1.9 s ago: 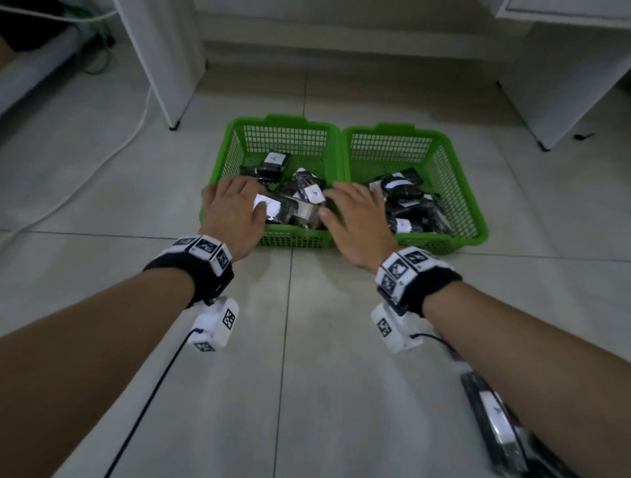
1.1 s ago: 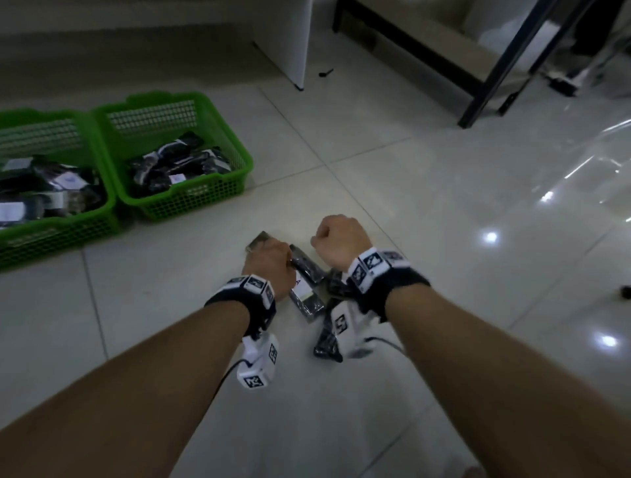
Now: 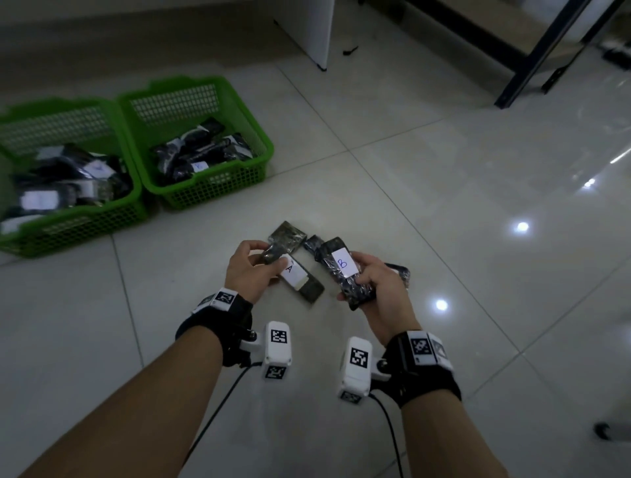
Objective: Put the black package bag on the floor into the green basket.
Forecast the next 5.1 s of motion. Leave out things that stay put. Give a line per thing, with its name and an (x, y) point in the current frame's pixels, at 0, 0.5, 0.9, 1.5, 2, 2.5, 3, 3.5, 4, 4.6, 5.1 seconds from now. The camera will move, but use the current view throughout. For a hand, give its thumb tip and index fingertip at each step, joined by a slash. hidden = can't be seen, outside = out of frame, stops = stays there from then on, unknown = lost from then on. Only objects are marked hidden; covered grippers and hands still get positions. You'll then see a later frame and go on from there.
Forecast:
long black packet labelled A: (294, 273) (148, 204) (30, 164) (86, 190) stops
black packet with blue B label: (344, 269) (251, 203) (177, 157) (172, 140) stops
small square packet with red B label: (287, 237) (287, 237) (287, 237) (287, 237) (287, 237) (287, 226) (287, 216) (196, 182) (184, 155) (194, 151) (194, 151)
wide black packet labelled B: (398, 273) (398, 273) (398, 273) (398, 273) (398, 273) (375, 271) (358, 235) (263, 192) (228, 122) (239, 142) (239, 142)
slim black packet labelled A: (314, 245) (314, 245) (314, 245) (314, 245) (314, 245) (314, 245) (314, 245) hidden hidden (317, 250) (278, 180)
left hand: (281, 260)/(267, 250) (127, 178)/(122, 161) outside (79, 179)/(64, 163) (165, 179)/(163, 176) (285, 253)/(304, 236) (282, 201)/(293, 206) (182, 179)/(174, 163) (184, 163)/(179, 144) (255, 186)/(256, 175) (213, 206)/(212, 164)
right hand: (357, 281)/(345, 258) (258, 216)/(255, 198) (153, 151)/(166, 137) (146, 179)/(151, 152) (230, 213)/(234, 201) (371, 291)/(382, 263) (338, 246)/(360, 233) (257, 215)/(276, 185) (225, 142)/(232, 131) (301, 247)/(310, 230) (278, 183)/(269, 179)

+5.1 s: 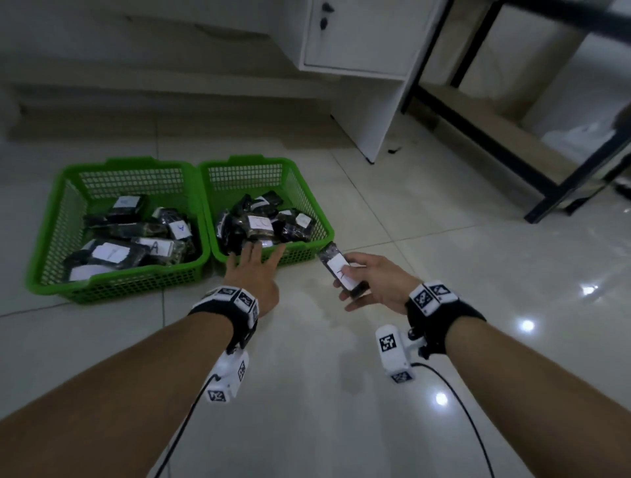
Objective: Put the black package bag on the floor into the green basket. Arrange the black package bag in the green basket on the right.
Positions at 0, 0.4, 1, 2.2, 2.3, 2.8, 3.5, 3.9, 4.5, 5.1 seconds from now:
slim black packet labelled A: (342, 270) (252, 221) (147, 220) stops
black packet with narrow B label: hidden hidden hidden (243, 189) (247, 184) (259, 182) (261, 156) (236, 157) (233, 138) (241, 120)
left hand: (273, 283)/(280, 243) (238, 259)/(239, 249) (119, 259)/(125, 254) (236, 202)/(238, 199) (251, 208)/(247, 201) (251, 212)/(244, 206) (241, 180)/(236, 169) (206, 197)/(199, 164) stops
right hand: (345, 275)/(335, 268) (271, 235)/(258, 222) (158, 229)/(156, 222) (251, 183)/(247, 186) (264, 188)/(260, 190) (265, 201)/(276, 207) (264, 182)/(263, 180) (239, 188)/(247, 188) (232, 197)/(252, 189) (273, 197)/(271, 197)

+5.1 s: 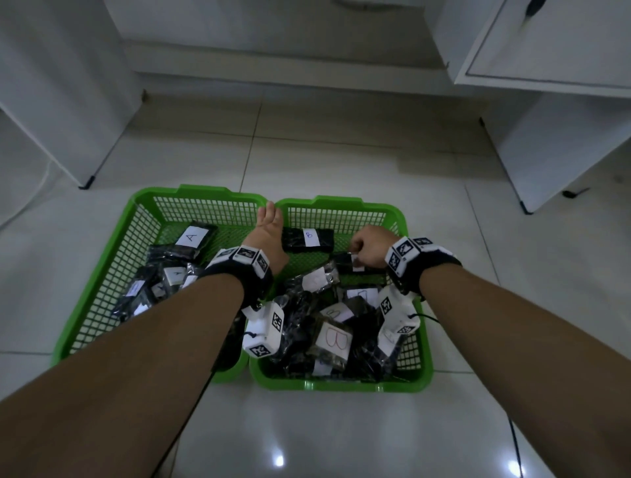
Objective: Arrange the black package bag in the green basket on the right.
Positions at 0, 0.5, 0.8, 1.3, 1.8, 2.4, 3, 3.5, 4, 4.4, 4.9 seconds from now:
black packet with small B label: (353, 263) (324, 243) (304, 253) (315, 265) stops
dark shiny packet with faint B label: (317, 280) (317, 280) (317, 280) (317, 280) (330, 266) (380, 240) (375, 237) (331, 231) (316, 230) (303, 207) (308, 215)
black packet with large B label: (362, 297) (362, 297) (362, 297) (362, 297) (362, 297) (362, 297) (362, 297) (362, 297) (365, 267) (383, 229) (359, 240)
left hand: (273, 253)/(275, 208) (271, 255)/(276, 207) (270, 255)/(277, 208) (302, 255)/(306, 248) (312, 270)/(304, 254) (303, 274)/(316, 235) (310, 261)/(319, 236) (316, 216)/(311, 214) (295, 219)/(292, 218) (279, 210)/(282, 210) (283, 214)/(283, 212)
right hand: (359, 260)/(357, 256) (339, 245)/(326, 239) (313, 247)/(310, 249) (327, 278)/(330, 266) (345, 268)/(350, 264) (389, 232)/(390, 236) (387, 244)/(388, 246) (374, 263)/(369, 264) (369, 267)/(375, 267) (382, 234)/(389, 226) (357, 240)/(382, 223)

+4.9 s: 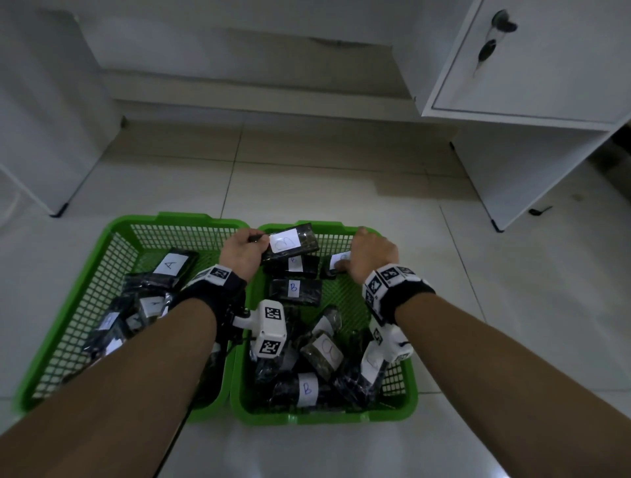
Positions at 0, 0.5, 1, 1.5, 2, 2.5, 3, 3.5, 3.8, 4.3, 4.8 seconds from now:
dark shiny packet with faint B label: (288, 241) (291, 245) (329, 267) (316, 270) (340, 290) (348, 296) (340, 306) stops
dark shiny packet labelled B: (325, 324) (325, 324) (325, 324) (325, 324) (325, 324) (325, 324) (325, 324) (334, 332) (328, 286) (329, 260) (291, 283)
left hand: (264, 239)/(265, 236) (271, 243)/(271, 240) (317, 251)/(313, 248) (256, 269)/(261, 246) (258, 275)/(262, 249) (290, 280)/(297, 272) (309, 301)/(310, 301) (318, 289)/(317, 309) (313, 276)/(311, 285) (274, 259)/(278, 242) (253, 286)/(276, 246)
right hand: (338, 263)/(362, 245) (348, 270)/(348, 247) (325, 290)/(323, 260) (303, 290)/(321, 287) (349, 299)/(346, 284) (353, 294)/(348, 283) (349, 303)/(332, 299) (347, 309)/(343, 302) (344, 275)/(341, 272) (340, 281)/(342, 258) (303, 297)/(303, 277)

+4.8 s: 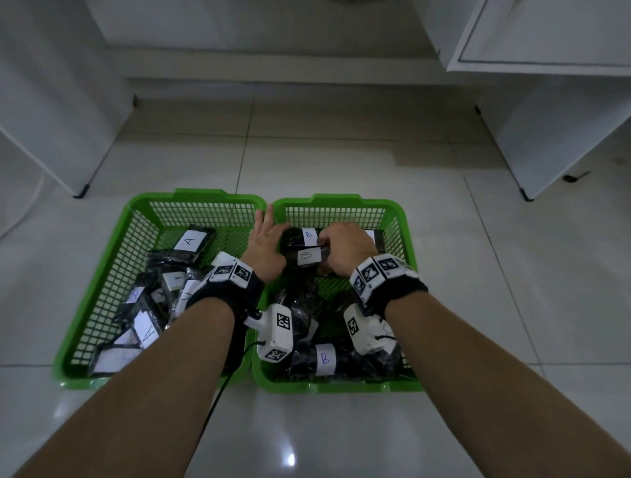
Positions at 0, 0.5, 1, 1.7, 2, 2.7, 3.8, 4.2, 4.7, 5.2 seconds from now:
glossy black packet labelled B: (304, 298) (304, 298) (328, 272) (322, 225) (334, 218) (344, 225) (303, 230) stops
flat black packet with faint label: (310, 328) (310, 328) (310, 328) (310, 328) (310, 328) (310, 328) (310, 328) (303, 325) (316, 291) (335, 236)
left hand: (270, 261)/(292, 220) (273, 260)/(298, 234) (298, 233)/(307, 227) (305, 220)/(314, 218) (279, 222)/(289, 210) (277, 262)/(283, 217) (274, 263)/(274, 211) (273, 261)/(273, 210) (279, 254)/(274, 207) (335, 236)/(328, 227)
right hand: (321, 271)/(321, 251) (302, 272)/(310, 272) (335, 244)/(341, 245) (333, 255)/(331, 206) (337, 241)/(343, 211) (352, 243)/(357, 225) (324, 252)/(316, 247) (309, 306)/(315, 290) (330, 265)/(329, 271) (351, 221)/(353, 219)

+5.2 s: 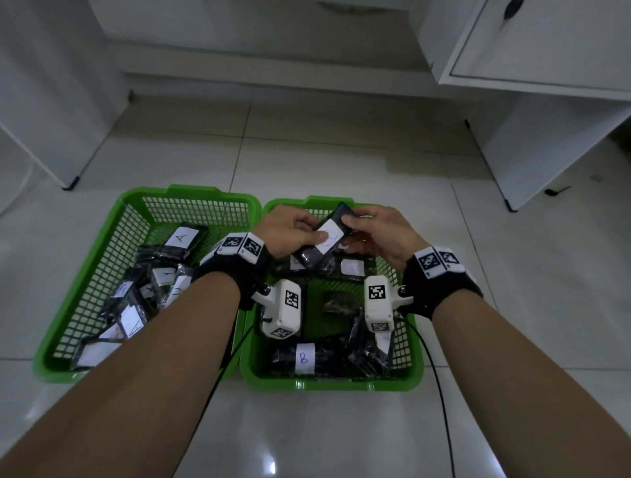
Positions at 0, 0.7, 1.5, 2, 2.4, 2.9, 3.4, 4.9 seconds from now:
flat black packet with faint label: (327, 237) (327, 224) (364, 227) (324, 251) (305, 248) (298, 244) stops
long black packet with blue B label: (305, 359) (305, 359) (305, 359) (305, 359) (305, 359) (305, 359) (305, 359) (306, 338)
left hand: (327, 237)/(321, 229) (278, 246)/(281, 213) (280, 259)/(279, 215) (279, 260)/(272, 216) (266, 256)/(273, 213) (268, 258)/(272, 214) (268, 259)/(256, 213) (303, 349)/(300, 319)
right hand: (343, 223)/(345, 222) (315, 241)/(321, 228) (373, 248)/(366, 222) (331, 267)/(332, 238) (312, 267)/(320, 236) (308, 259)/(309, 241) (307, 252)/(305, 224) (322, 337)/(323, 321)

